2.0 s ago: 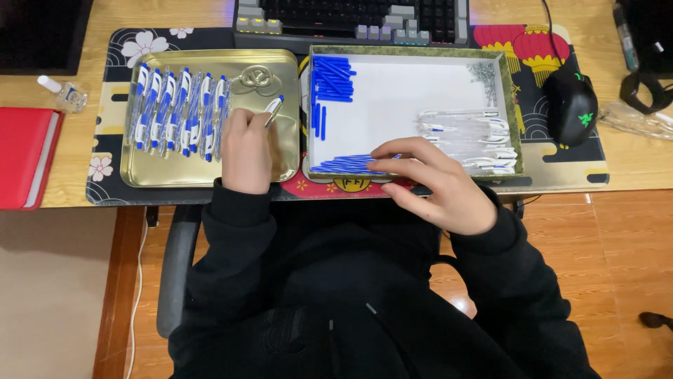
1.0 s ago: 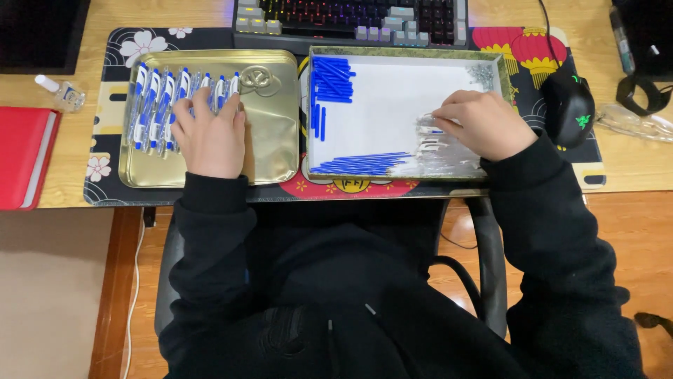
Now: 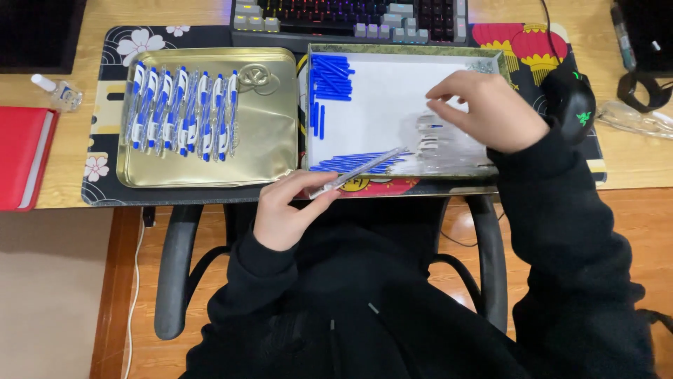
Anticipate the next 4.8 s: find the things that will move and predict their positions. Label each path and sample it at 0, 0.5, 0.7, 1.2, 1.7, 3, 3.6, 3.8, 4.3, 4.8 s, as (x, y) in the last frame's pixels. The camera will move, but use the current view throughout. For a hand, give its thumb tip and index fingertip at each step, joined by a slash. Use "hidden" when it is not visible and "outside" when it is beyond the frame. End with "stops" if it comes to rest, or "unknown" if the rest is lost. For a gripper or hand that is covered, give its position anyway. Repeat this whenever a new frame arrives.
clear pen barrel with white clip: (357, 172) (356, 173) (359, 174) (345, 193) (335, 195) (324, 189) (328, 207) (326, 205) (327, 200) (324, 199)
small metal spring: hidden hidden hidden hidden (463, 90) (469, 69) (359, 194) (357, 194) hidden hidden
left hand: (336, 194)/(336, 175) (332, 190)/(332, 177) (334, 190)/(335, 180) (331, 194)/(329, 185) (324, 187)/(328, 178) (338, 190)/(348, 170) (353, 201)/(357, 192) (351, 199)/(355, 190) (349, 198)/(344, 177) (348, 197)/(344, 176)
right hand: (439, 102)/(431, 98) (473, 78)/(476, 89) (472, 75)/(472, 96) (467, 82)/(468, 90) (470, 63)/(461, 57) (474, 59)/(470, 57) (373, 191)/(364, 189) (368, 194)/(361, 193) (359, 175)/(357, 170) (353, 161)/(353, 158)

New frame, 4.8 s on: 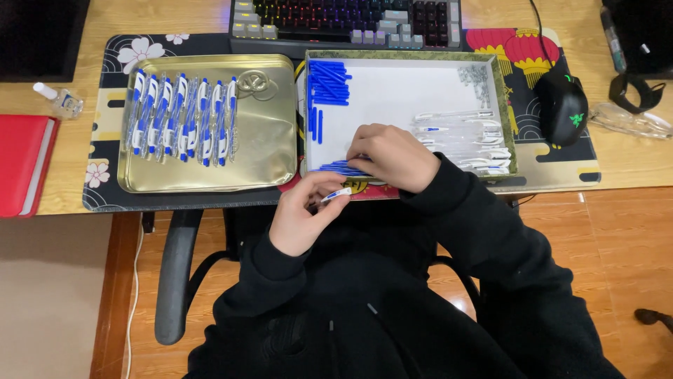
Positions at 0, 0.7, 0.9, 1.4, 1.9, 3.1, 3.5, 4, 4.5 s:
clear pen barrel with white clip: (323, 201) (324, 200) (324, 199) (323, 198) (317, 199) (309, 199) stops
thin blue ink refill: hidden hidden hidden (343, 158) (365, 153) hidden hidden hidden hidden
short blue pen plunger: hidden hidden hidden hidden hidden hidden (337, 104) (352, 122) (345, 149)
left hand: (346, 199)/(342, 179) (347, 198)/(350, 182) (347, 198)/(349, 184) (345, 197)/(350, 181) (341, 191)/(343, 179) (332, 186)/(330, 171) (334, 188)/(333, 175) (336, 190)/(338, 180) (333, 186)/(335, 174)
right hand: (351, 164)/(351, 161) (355, 154)/(356, 153) (351, 164)/(352, 159) (351, 156)/(352, 153) (372, 150)/(380, 110) (335, 142)/(329, 113) (340, 130)/(340, 107) (362, 123)/(362, 116) (346, 154)/(336, 143)

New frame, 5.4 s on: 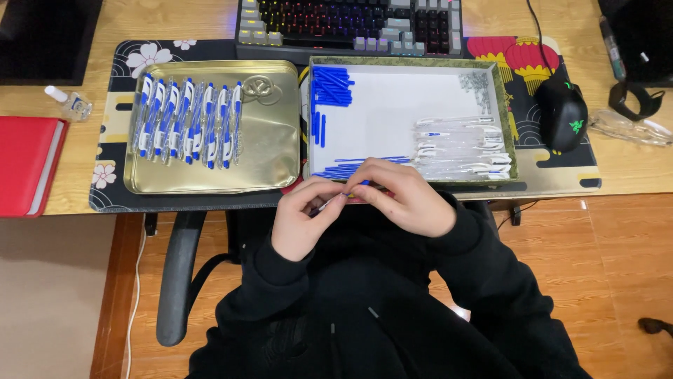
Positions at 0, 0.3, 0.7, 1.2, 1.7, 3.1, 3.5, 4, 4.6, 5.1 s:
clear pen barrel with white clip: (319, 208) (318, 206) (320, 206) (320, 206) (322, 206) (322, 202) (322, 200) (303, 190) (292, 192) (251, 207)
short blue pen plunger: (359, 186) (347, 186) (344, 189) (341, 190) (343, 191) (335, 186) (331, 191) (305, 181) (261, 186) (222, 191)
left hand: (344, 196)/(348, 187) (340, 193)/(343, 184) (344, 195)/(345, 183) (344, 194)/(344, 182) (344, 196)/(344, 183) (339, 198)/(337, 181) (342, 200)/(335, 184) (311, 184)/(318, 185) (288, 181)/(298, 218) (210, 188)/(244, 214)
right hand: (352, 186)/(346, 191) (358, 181)/(354, 172) (349, 193)/(348, 186) (348, 194)/(343, 189) (348, 195)/(343, 191) (355, 195)/(336, 180) (357, 196)/(340, 181) (356, 200)/(339, 183) (353, 205)/(336, 189) (351, 207)/(335, 194)

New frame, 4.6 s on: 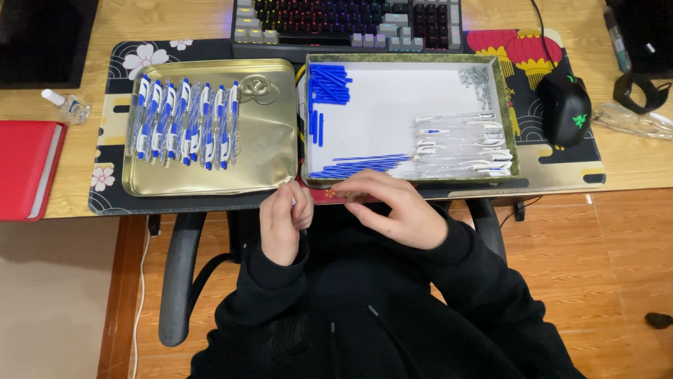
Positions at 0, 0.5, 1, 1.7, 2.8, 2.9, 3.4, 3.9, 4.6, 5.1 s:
clear pen barrel with white clip: (289, 193) (249, 208) (198, 175) (263, 139) (238, 125) stops
short blue pen plunger: (258, 187) (219, 193) (163, 169) hidden hidden hidden hidden hidden hidden hidden
left hand: (285, 182)/(296, 219) (207, 190)/(242, 216) (174, 174)/(198, 150) (262, 158)/(264, 147) (274, 157)/(262, 146) (275, 161)/(267, 150) (275, 166)/(271, 154) (276, 166)/(274, 155) stops
right hand: (351, 205)/(333, 189) (349, 208)/(333, 195) (352, 210)/(335, 198) (356, 211)/(337, 197) (436, 150)/(434, 143) (433, 152)/(434, 147) (433, 164)/(430, 158) (434, 158)/(432, 157) (436, 160)/(433, 154) (431, 133)/(430, 120)

